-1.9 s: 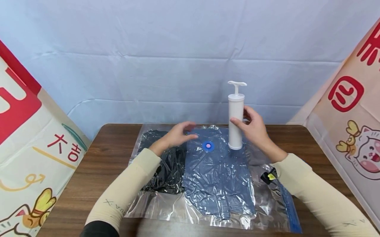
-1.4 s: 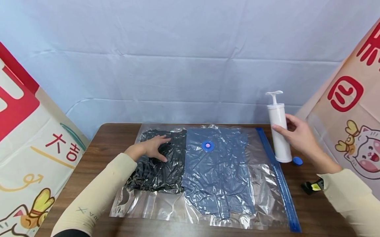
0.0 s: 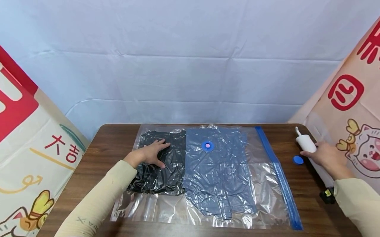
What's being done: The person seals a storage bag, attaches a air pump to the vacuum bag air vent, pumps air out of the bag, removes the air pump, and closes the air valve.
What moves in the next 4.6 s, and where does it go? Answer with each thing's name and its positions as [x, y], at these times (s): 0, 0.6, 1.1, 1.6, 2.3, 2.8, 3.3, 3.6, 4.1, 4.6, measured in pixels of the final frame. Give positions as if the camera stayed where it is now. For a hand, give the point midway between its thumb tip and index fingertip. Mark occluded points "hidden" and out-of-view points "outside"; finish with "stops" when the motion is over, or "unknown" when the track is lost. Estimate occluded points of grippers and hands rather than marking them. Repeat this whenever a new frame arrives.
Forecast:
round blue valve cap: [298, 160] [298, 160] [298, 160] [298, 160] [298, 159] [298, 160] [298, 159] [297, 158] [288, 149] [267, 139]
right hand: [314, 151] [317, 150] [314, 148] [311, 143] [303, 157] [303, 159] [303, 160] [300, 159] [291, 150] [269, 140]

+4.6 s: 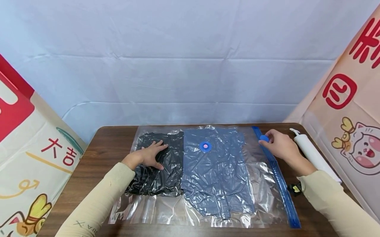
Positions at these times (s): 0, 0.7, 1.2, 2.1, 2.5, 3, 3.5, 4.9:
round blue valve cap: [264, 139] [238, 135] [221, 137] [205, 145] stops
right hand: [266, 139] [241, 136] [223, 138] [208, 146] stops

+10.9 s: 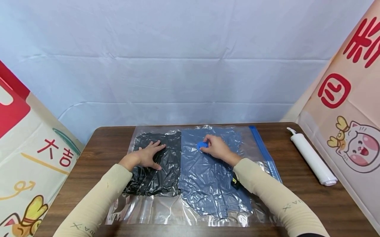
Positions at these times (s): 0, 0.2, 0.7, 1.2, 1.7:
right hand: [206, 147] [206, 147] [207, 147] [207, 147] [227, 128]

